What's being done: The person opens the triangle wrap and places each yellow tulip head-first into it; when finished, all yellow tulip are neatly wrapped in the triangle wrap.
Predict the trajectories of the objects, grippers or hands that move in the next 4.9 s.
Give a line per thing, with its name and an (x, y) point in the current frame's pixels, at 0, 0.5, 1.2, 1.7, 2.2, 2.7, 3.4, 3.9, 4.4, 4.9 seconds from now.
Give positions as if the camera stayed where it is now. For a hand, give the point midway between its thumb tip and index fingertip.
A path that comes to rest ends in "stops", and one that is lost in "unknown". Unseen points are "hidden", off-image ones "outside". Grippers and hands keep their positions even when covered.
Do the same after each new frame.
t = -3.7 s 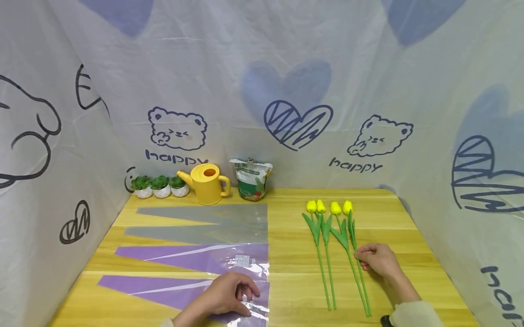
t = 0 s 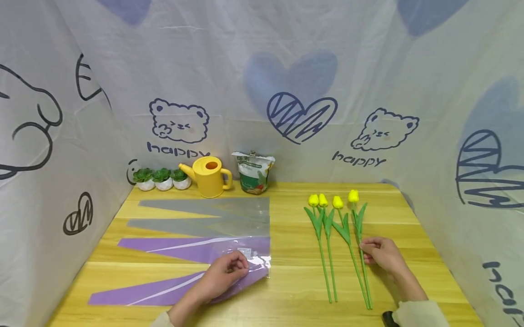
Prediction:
yellow tulip: (359, 238) (359, 239) (358, 240) (362, 236) (364, 231) (359, 229) (354, 227) (343, 227) (327, 229) (320, 232)
left hand: (248, 265) (250, 268) (249, 266) (250, 266) (251, 269) stops
right hand: (355, 240) (355, 241) (354, 243) (356, 238) (355, 235) (350, 232) (346, 227) (336, 229) (320, 232) (309, 236)

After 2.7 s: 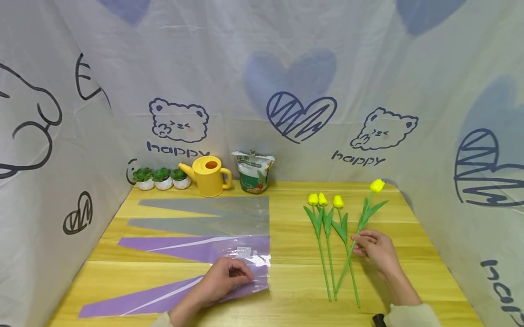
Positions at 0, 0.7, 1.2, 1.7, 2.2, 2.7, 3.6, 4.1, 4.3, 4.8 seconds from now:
purple triangular flower wrap: (194, 292) (194, 292) (195, 292) (195, 290) (197, 289) (199, 284) (200, 282) stops
yellow tulip: (359, 228) (354, 226) (343, 226) (326, 228) (319, 231) (311, 237) (294, 246) (284, 249) (281, 251) (282, 253)
left hand: (251, 274) (252, 274) (253, 273) (253, 272) (253, 271) (254, 271) (256, 267) stops
right hand: (349, 231) (345, 226) (335, 228) (320, 231) (309, 235) (299, 240) (282, 248) (272, 253) stops

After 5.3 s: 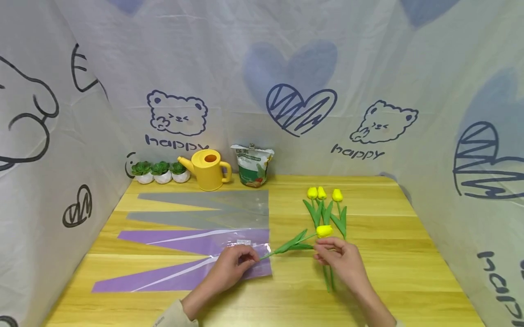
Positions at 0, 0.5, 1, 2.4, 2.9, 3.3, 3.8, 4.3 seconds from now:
purple triangular flower wrap: (201, 273) (201, 273) (201, 272) (207, 268) stops
yellow tulip: (278, 252) (278, 254) (277, 254) (266, 260) (256, 262) (249, 263) (253, 261) (252, 260)
right hand: (311, 241) (320, 223) (308, 239) (293, 247) (283, 250) stops

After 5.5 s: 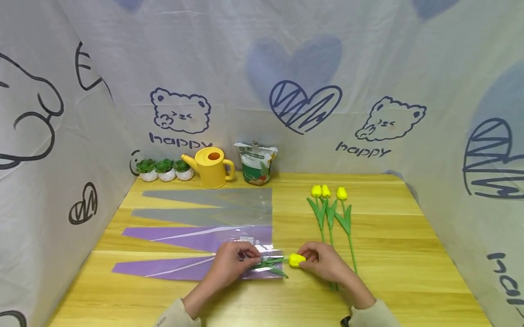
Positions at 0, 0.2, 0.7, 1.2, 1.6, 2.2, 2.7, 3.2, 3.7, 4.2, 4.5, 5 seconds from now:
yellow tulip: (251, 264) (249, 264) (243, 262) (234, 263) (229, 263) stops
right hand: (294, 255) (294, 253) (288, 251) (281, 250) (276, 253) (277, 253) (277, 250) (278, 251) (279, 251) (288, 246) (291, 245) (287, 249)

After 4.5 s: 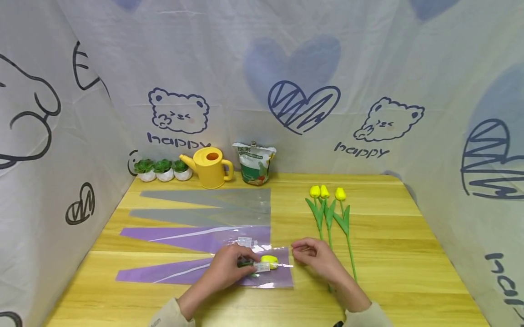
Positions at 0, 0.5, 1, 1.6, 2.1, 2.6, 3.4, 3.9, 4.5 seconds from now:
left hand: (257, 260) (256, 261) (257, 261) (256, 262) (258, 249) (257, 229) (256, 235) (258, 236) (258, 240)
right hand: (289, 245) (285, 250) (285, 251) (301, 241) (346, 234) (348, 239) (340, 238) stops

